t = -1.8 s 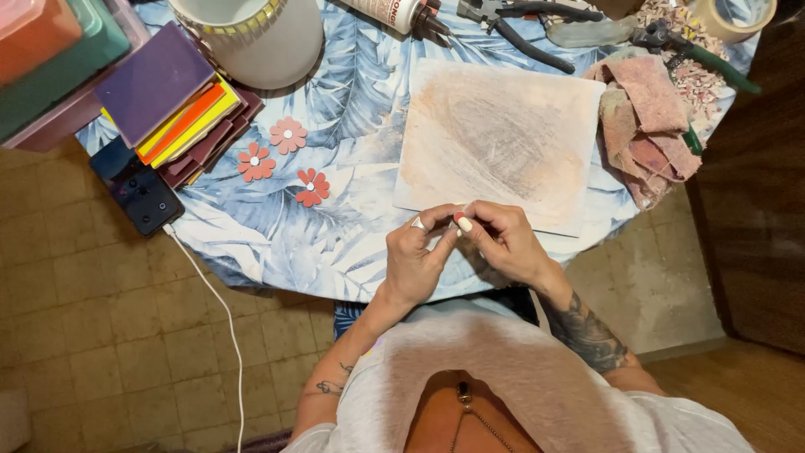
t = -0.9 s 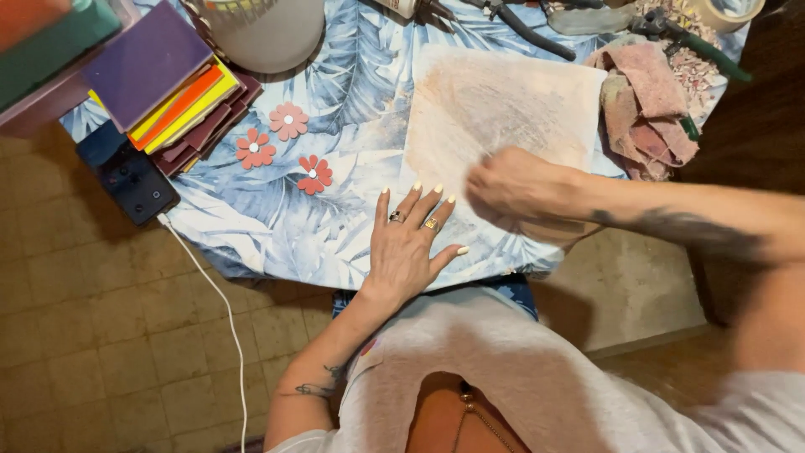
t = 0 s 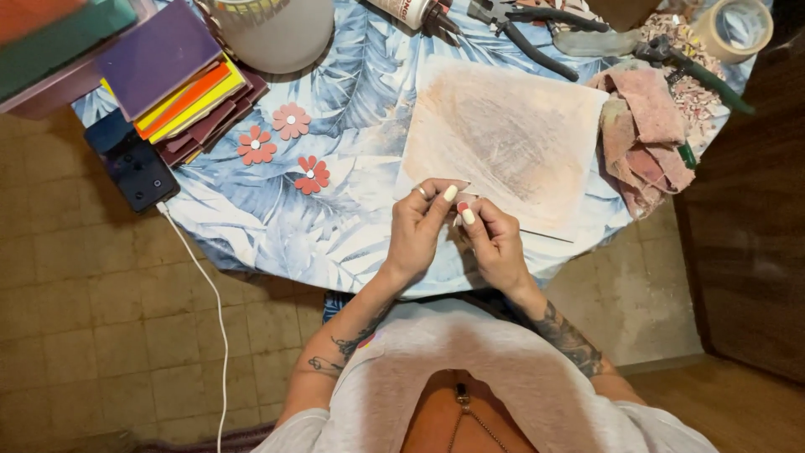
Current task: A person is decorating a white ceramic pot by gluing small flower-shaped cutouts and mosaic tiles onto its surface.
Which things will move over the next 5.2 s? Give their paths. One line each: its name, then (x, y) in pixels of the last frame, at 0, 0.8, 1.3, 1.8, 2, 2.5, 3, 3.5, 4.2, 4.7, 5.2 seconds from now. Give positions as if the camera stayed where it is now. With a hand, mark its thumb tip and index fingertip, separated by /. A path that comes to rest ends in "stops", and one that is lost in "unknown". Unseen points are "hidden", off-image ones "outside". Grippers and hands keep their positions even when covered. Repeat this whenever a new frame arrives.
red petal-shaped tile: (463, 208) (459, 212) (456, 216) (454, 209) (453, 207) (452, 200) (452, 204) (430, 209) (294, 170) (282, 169) (271, 168)
left hand: (452, 192)/(465, 189) (447, 218)/(462, 200) (446, 223)/(459, 205) (453, 246)/(446, 207) (454, 246)/(446, 209) (465, 205)/(459, 196) (438, 185)/(460, 195) (421, 206)/(440, 197) (281, 200)/(267, 178) (262, 196)/(255, 179) (273, 188)/(262, 172)
right hand: (465, 210)/(456, 228) (465, 214)/(454, 234) (456, 218)/(453, 236) (440, 149)/(452, 146) (526, 219)/(524, 221) (452, 207)/(445, 220) (452, 210)/(447, 225) (439, 214)/(435, 228) (312, 165)/(323, 169) (280, 168)/(294, 163) (293, 121)/(302, 126)

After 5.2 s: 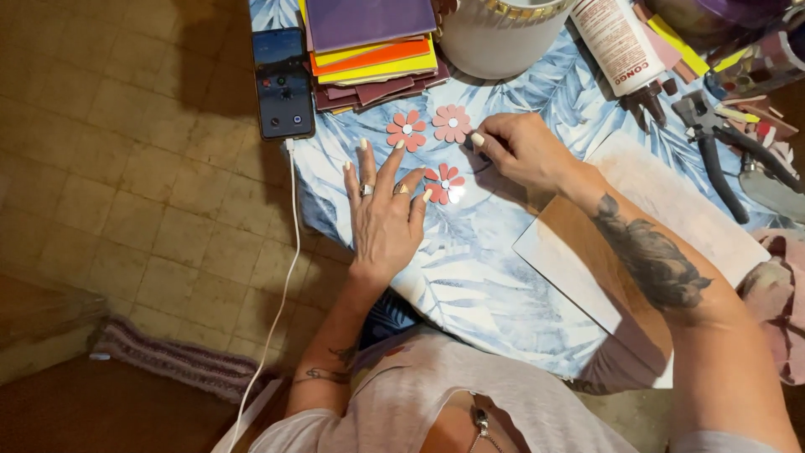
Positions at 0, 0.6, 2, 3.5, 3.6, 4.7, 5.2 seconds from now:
red petal-shaped tile: (443, 170) (443, 170) (443, 170) hidden hidden (604, 297) (603, 307)
left hand: (423, 194)/(420, 173) (427, 194)/(429, 171) (422, 193)/(424, 168) (437, 218)/(440, 190) (444, 220)/(448, 193) (647, 339)/(671, 320) (651, 355)/(665, 331)
right hand: (475, 139)/(477, 146) (459, 151)/(458, 145) (456, 161)/(443, 159) (450, 170)/(456, 156) (457, 172)/(467, 157) (642, 311)/(656, 289) (645, 330)/(618, 329)

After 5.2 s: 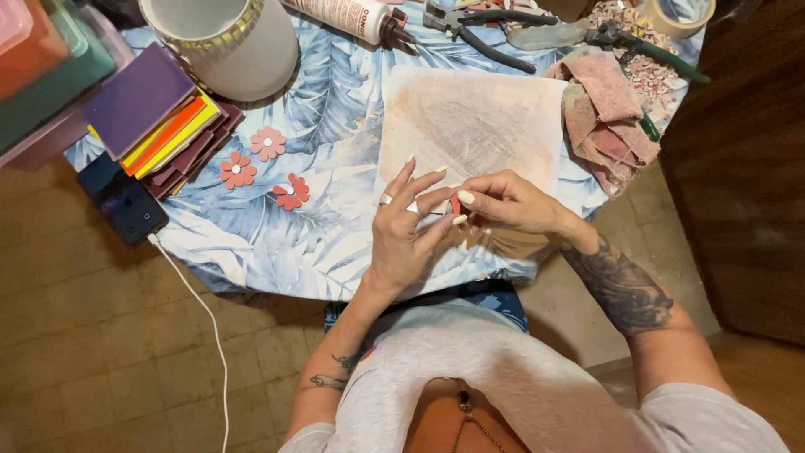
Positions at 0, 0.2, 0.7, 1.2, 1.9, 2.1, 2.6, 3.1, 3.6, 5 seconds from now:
worn square sanding sheet: (470, 143) (470, 143) (470, 143) (451, 146) (448, 138) (447, 139) (447, 139) (450, 138) stops
left hand: (465, 215)/(457, 191) (454, 216)/(449, 193) (454, 248)/(431, 206) (461, 270)/(451, 227) (453, 241)/(441, 194) (457, 222)/(454, 200) (452, 235)/(441, 198) (456, 275)/(431, 213) stops
right hand: (459, 200)/(448, 213) (452, 203)/(450, 215) (449, 195)/(461, 207) (469, 194)/(482, 189) (469, 201)/(471, 214) (450, 205)/(454, 218) (455, 211)/(467, 216) (412, 170)/(423, 167) (481, 219)/(489, 215) (419, 196)/(425, 191)

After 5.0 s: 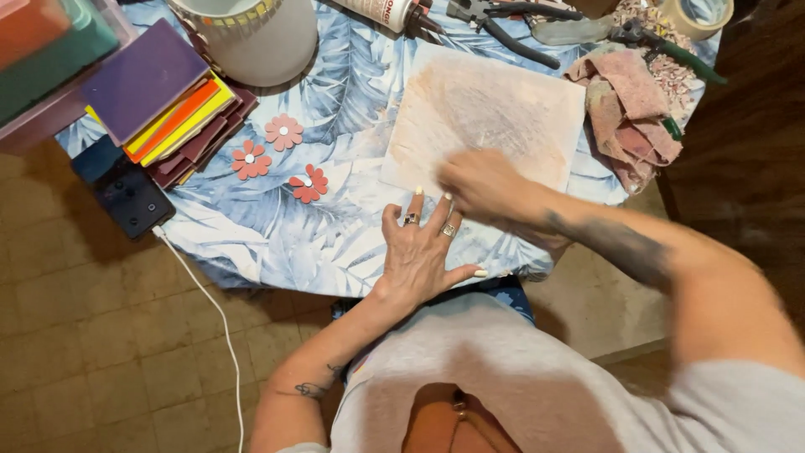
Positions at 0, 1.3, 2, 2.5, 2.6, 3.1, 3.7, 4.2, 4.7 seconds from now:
worn square sanding sheet: (484, 132) (481, 152) (480, 149) (480, 149) (480, 149) (480, 149) (476, 149) (473, 151) (468, 149)
left hand: (480, 271)/(459, 210) (477, 289)/(460, 228) (474, 222)/(470, 205) (466, 217)/(464, 212) (471, 223)/(464, 204) (474, 231)/(468, 221) (479, 293)/(465, 231) stops
right hand: (443, 188)/(450, 184) (505, 179)/(509, 190) (476, 203)/(474, 221) (476, 202)/(484, 220) (475, 199)/(483, 217) (477, 219)/(487, 232) (407, 169)/(415, 170) (443, 194)/(453, 194) (502, 234)/(509, 227)

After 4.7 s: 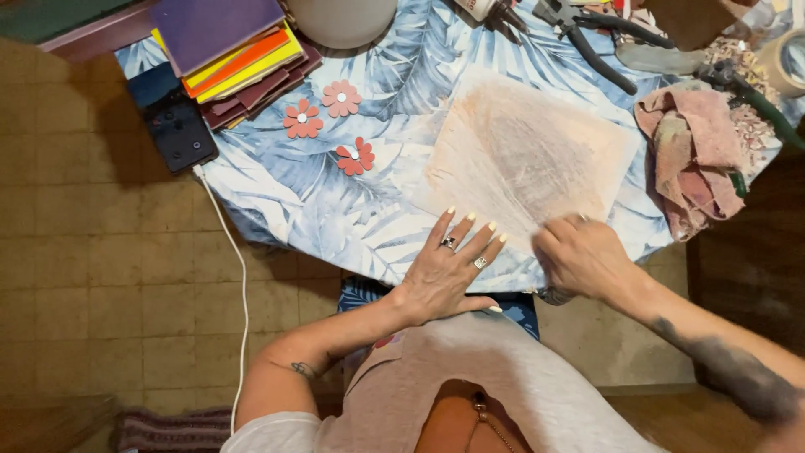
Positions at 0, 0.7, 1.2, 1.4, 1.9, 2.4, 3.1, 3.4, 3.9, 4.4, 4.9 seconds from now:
worn square sanding sheet: (528, 159) (530, 162) (528, 160) (526, 160) (532, 159) (532, 166) (536, 167) (550, 165) stops
left hand: (505, 307)/(502, 240) (499, 305)/(502, 240) (499, 306)/(503, 241) (501, 305)/(504, 240) (498, 305)/(509, 239) (501, 307)/(510, 242) (508, 311)/(511, 241) (520, 241)/(518, 204) (534, 231)/(539, 215) (524, 231)/(524, 227) (514, 247)/(514, 230)
right hand: (540, 251)/(548, 246) (510, 212)/(519, 206) (556, 260)/(564, 253) (479, 192)/(489, 189) (520, 229)/(529, 225) (544, 254)/(554, 248) (587, 234)/(594, 229) (555, 224)/(554, 231) (552, 222)/(547, 239) (549, 221)/(551, 240) (540, 240)/(553, 242)

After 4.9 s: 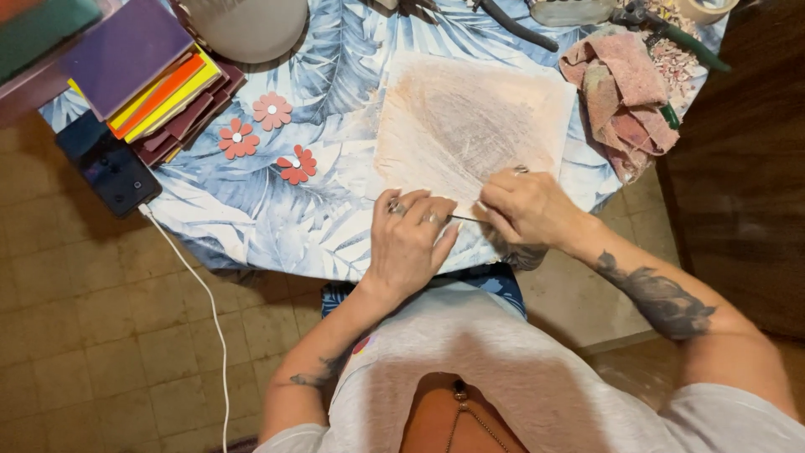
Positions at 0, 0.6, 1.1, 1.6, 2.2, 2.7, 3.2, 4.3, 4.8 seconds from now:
worn square sanding sheet: (474, 136) (434, 127) (451, 128) (451, 128) (445, 131) (446, 132) (446, 129) (448, 138) (453, 137)
left hand: (457, 223)/(453, 206) (449, 273)/(432, 212) (437, 199)/(435, 179) (436, 200)/(435, 191) (439, 250)/(430, 214) (456, 282)/(432, 211) (429, 282)/(430, 215) stops
right hand: (482, 211)/(496, 210) (459, 165)/(470, 157) (456, 184)/(459, 199) (451, 195)/(461, 197) (460, 191)/(466, 182) (454, 199)/(467, 198) (410, 192)/(422, 188) (487, 223)/(495, 219) (513, 215)/(512, 212)

